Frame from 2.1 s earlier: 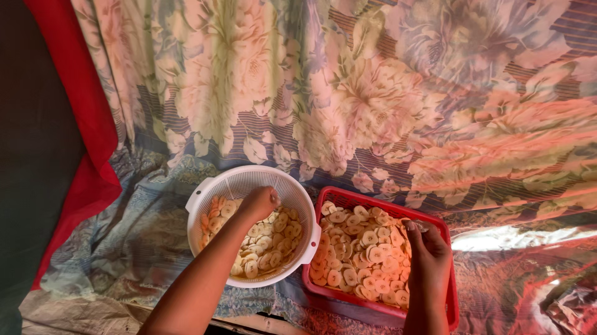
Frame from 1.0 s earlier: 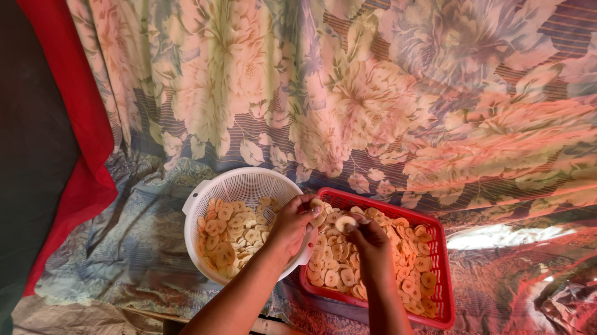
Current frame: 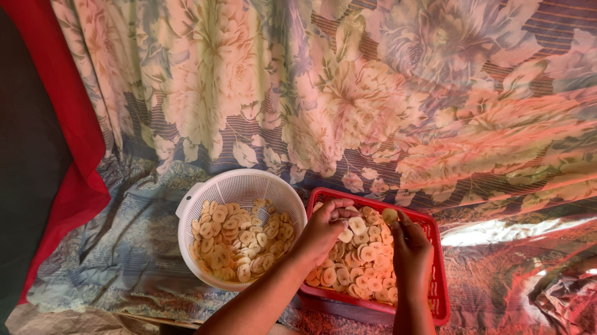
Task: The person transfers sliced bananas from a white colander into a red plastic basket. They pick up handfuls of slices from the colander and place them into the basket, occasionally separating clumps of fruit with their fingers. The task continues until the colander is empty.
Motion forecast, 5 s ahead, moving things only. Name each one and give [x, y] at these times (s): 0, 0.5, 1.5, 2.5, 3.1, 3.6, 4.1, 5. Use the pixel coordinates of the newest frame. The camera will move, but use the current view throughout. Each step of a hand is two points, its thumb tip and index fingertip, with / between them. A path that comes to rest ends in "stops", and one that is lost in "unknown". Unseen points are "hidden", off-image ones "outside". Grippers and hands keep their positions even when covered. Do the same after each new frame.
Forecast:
handful of banana slices: [345, 231] [349, 224] [365, 222] hidden hidden hidden hidden hidden
handful of banana slices: hidden hidden hidden [273, 232] [281, 213] [316, 230] [322, 232] [329, 228]
left hand: [346, 224]/[352, 205] [353, 216]/[352, 198] [362, 222]/[363, 204] [281, 238]/[280, 217] [283, 213]/[287, 200] [318, 234]/[325, 218] [323, 234]/[332, 221] [325, 223]/[334, 214]
right hand: [395, 225]/[398, 214] [389, 227]/[393, 220] [363, 237]/[364, 221] [389, 230]/[386, 225] [322, 224]/[322, 214] [336, 226]/[331, 215] [362, 232]/[360, 216] [396, 240]/[401, 232]

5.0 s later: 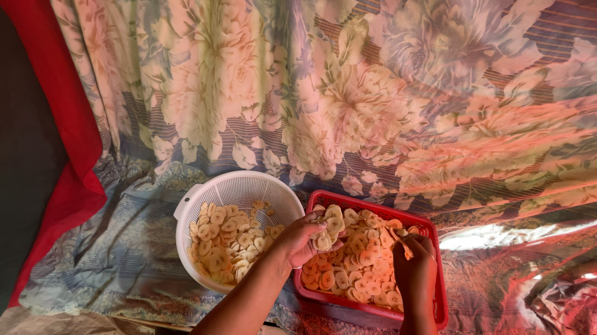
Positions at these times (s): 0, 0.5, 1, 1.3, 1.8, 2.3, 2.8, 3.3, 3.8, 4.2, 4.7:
handful of banana slices: [329, 228] [338, 227] [343, 222] [339, 216] [347, 220] [350, 223] [348, 230] [342, 229] [337, 225] [346, 217] [347, 217]
left hand: [325, 223]/[335, 214] [329, 223]/[337, 209] [333, 215]/[345, 209] [328, 206]/[343, 200] [353, 241]/[353, 213] [356, 241]/[354, 220] [352, 242]/[352, 220] [332, 208]/[352, 213] [320, 205]/[347, 207] [319, 198]/[351, 200] [324, 204]/[353, 206]
right hand: [396, 241]/[402, 233] [344, 247]/[347, 232] [341, 250]/[346, 237] [395, 239]/[392, 226] [352, 236]/[359, 224] [359, 236]/[363, 225] [379, 235]/[381, 225] [390, 237]/[387, 225] [380, 243]/[379, 235] [347, 247]/[351, 231] [342, 242]/[344, 236]

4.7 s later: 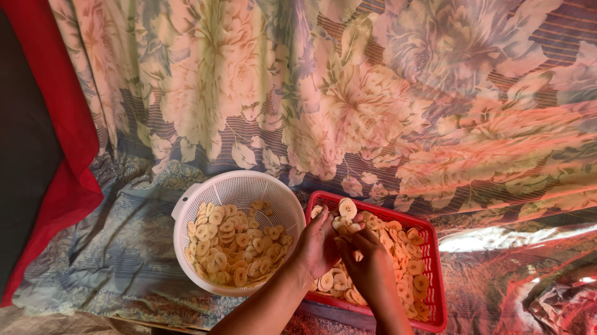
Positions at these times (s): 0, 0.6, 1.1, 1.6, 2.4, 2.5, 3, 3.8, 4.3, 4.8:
handful of banana slices: [346, 219] [348, 223] [350, 224] [342, 230] [346, 233] [347, 232] [349, 229] [352, 239] [353, 244] [349, 243]
left hand: [323, 206]/[352, 207] [325, 204]/[352, 204] [339, 218]/[354, 206] [338, 223]/[344, 217] [354, 237]/[354, 232] [358, 239]/[356, 232] [350, 232]/[352, 231] [346, 240]/[361, 218] [352, 243]/[360, 228] [354, 241]/[357, 228]
right hand: [341, 244]/[343, 238] [352, 257]/[355, 239] [359, 238]/[366, 228] [397, 235]/[402, 229] [391, 231]/[384, 231] [389, 234]/[385, 229] [399, 236]/[401, 230] [355, 250]/[363, 230] [364, 247]/[363, 239] [376, 243]/[380, 235]

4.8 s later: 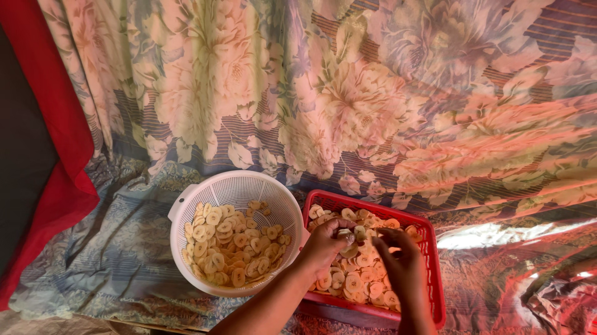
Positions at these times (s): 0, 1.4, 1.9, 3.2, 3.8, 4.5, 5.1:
handful of banana slices: [348, 241] [349, 245] [351, 232] [356, 240] [362, 243] hidden hidden
left hand: [353, 239]/[356, 226] [342, 244]/[350, 222] [343, 231]/[348, 211] [355, 243]/[364, 229] [352, 238]/[354, 235] [332, 238]/[343, 224] [232, 235]/[239, 216]
right hand: [375, 241]/[378, 233] [362, 250]/[365, 243] [372, 246]/[372, 235] [377, 249]/[380, 241] [367, 246]/[367, 240] [408, 244]/[407, 235] [411, 242]/[411, 237]

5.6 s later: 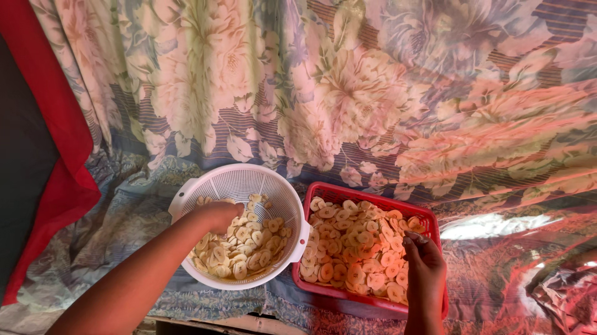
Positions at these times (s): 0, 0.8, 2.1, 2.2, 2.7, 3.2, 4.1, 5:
handful of banana slices: [233, 220] [269, 206] [353, 236] [354, 237] [351, 234] [346, 239] [342, 246] [342, 236]
left hand: [222, 231]/[239, 213] [273, 204]/[277, 200] [355, 237]/[359, 221] [358, 240]/[362, 225] [361, 243]/[362, 230] [355, 243]/[355, 236] [342, 242]/[353, 234] [340, 232]/[347, 218]
right hand: [408, 240]/[407, 234] [350, 234]/[348, 226] [386, 233]/[382, 228] [372, 239]/[367, 237] [390, 237]/[386, 232] [411, 235]/[411, 235] [389, 231]/[399, 222] [410, 232]/[409, 232]

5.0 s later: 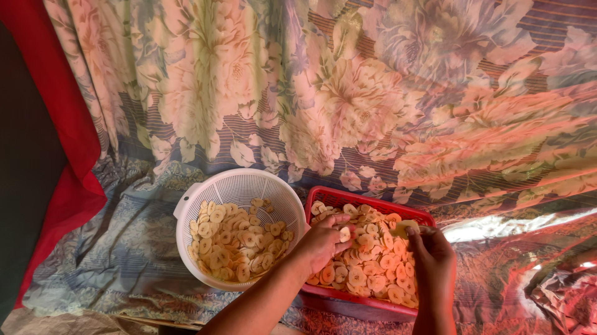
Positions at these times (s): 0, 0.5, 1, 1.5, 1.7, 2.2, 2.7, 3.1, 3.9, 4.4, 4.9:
handful of banana slices: [344, 234] [368, 243] hidden hidden hidden hidden hidden hidden hidden hidden hidden
handful of banana slices: hidden hidden hidden [255, 216] [279, 220] [330, 232] [345, 239] [345, 242] stops
left hand: [342, 231]/[349, 217] [362, 242]/[359, 225] [255, 244]/[256, 222] [263, 219]/[262, 210] [277, 212]/[285, 209] [327, 233]/[339, 220] [339, 234]/[351, 227] [343, 239]/[353, 233] [343, 241]/[347, 240] [338, 242]/[349, 233] [335, 242]/[349, 231]
right hand: [412, 230]/[410, 231] [378, 242]/[376, 236] [411, 238]/[407, 237] [374, 240]/[370, 241] [335, 241]/[333, 234] [341, 241]/[340, 227] [375, 238]/[378, 225] [353, 248]/[360, 234] [359, 248]/[359, 240] [351, 248]/[354, 236] [355, 251]/[354, 239]

